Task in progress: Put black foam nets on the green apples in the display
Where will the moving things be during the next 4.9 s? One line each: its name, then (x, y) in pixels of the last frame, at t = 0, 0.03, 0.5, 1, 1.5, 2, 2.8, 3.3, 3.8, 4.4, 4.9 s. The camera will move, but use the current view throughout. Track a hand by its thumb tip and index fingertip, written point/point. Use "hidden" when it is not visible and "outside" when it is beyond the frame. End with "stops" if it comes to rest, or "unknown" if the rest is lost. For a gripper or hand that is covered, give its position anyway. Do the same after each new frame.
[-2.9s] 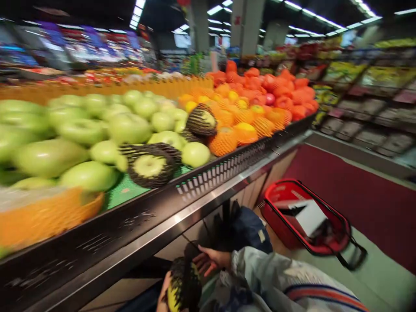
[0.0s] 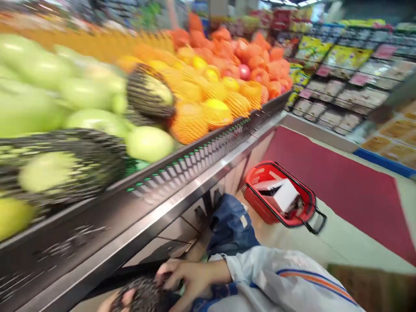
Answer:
black foam net: (142, 296) (149, 295) (138, 291) (63, 267) outside outside outside outside outside outside outside
green apple: (3, 103) (3, 103) (3, 103) (3, 103) (3, 103) outside outside outside outside outside outside
right hand: outside/(173, 297) outside/(174, 295) outside/(144, 299) (81, 310)/(30, 263) outside (9, 131)/(17, 97) outside outside outside outside unknown

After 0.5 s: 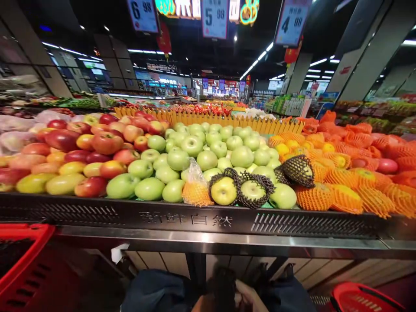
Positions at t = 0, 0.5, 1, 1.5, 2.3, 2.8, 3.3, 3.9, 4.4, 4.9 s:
black foam net: (223, 288) (266, 246) (273, 110) (248, 141) (253, 134) (248, 138) (244, 135) (242, 141) (244, 135) (236, 126)
green apple: (242, 157) (242, 157) (242, 157) (240, 156) (236, 137) (230, 129) (234, 136) (238, 144) (238, 135) (233, 125)
right hand: outside/(219, 299) (285, 276)/(244, 230) (260, 116)/(261, 123) (235, 165)/(240, 153) (243, 134)/(245, 141) (240, 133)/(242, 139) (243, 141)/(242, 135) (239, 148)/(238, 139) unknown

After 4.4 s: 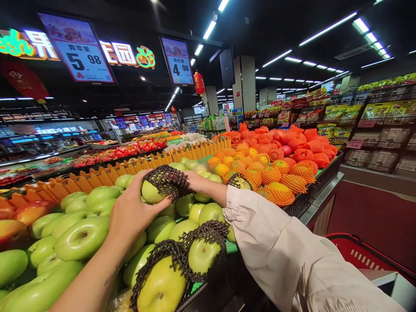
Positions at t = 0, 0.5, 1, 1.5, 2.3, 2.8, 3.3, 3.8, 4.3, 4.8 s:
black foam net: (169, 181) (153, 176) (166, 181) (173, 172) (162, 182) (158, 184) (169, 185) (168, 186) (174, 176) (181, 174)
green apple: (158, 187) (143, 181) (161, 183) (169, 173) (164, 182) (160, 185) (164, 187) (166, 187) (174, 177) (180, 175)
left hand: (168, 193)/(153, 171) (156, 189)/(132, 163) (163, 196)/(147, 161) (166, 191)/(160, 191) (165, 200)/(152, 172) (168, 201)/(153, 183) (169, 202)/(157, 181) (161, 200)/(161, 175) (145, 185)/(143, 172) (150, 189)/(150, 177)

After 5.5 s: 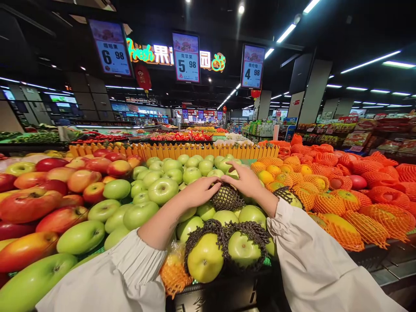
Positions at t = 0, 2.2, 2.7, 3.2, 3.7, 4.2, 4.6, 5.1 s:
bunch of black foam nets: hidden hidden outside (56, 132) (195, 156) (196, 156) (197, 155) (202, 157)
black foam net: hidden hidden hidden hidden (237, 156) (229, 164) (243, 164) (238, 170)

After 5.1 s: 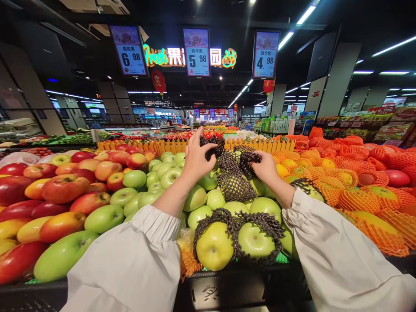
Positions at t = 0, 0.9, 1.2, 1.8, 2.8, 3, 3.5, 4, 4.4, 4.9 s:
bunch of black foam nets: (212, 146) (214, 140) (209, 151) (204, 153) stops
black foam net: (250, 162) (260, 156) (255, 153) (257, 155) (263, 146) (263, 146) (248, 150) (243, 148) (242, 152) (241, 155)
green apple: hidden (246, 167) (246, 167) (246, 167) (245, 152) (234, 156) (220, 148) (213, 141) (214, 143) (225, 146)
left hand: (213, 155)/(218, 148) (211, 154)/(213, 150) (213, 152)/(208, 166) (222, 171)/(221, 172) (227, 157)/(226, 154) (237, 169)/(232, 141) (226, 158)/(219, 134) (222, 150)/(208, 127) (220, 152)/(212, 130) (221, 158)/(222, 134)
right hand: (252, 162)/(250, 155) (261, 153)/(266, 143) (256, 160)/(259, 137) (247, 164)/(240, 156) (238, 164)/(248, 144) (232, 168)/(236, 144) (248, 160)/(245, 133) (237, 157)/(247, 136) (246, 157)/(243, 144) (234, 165)/(241, 137)

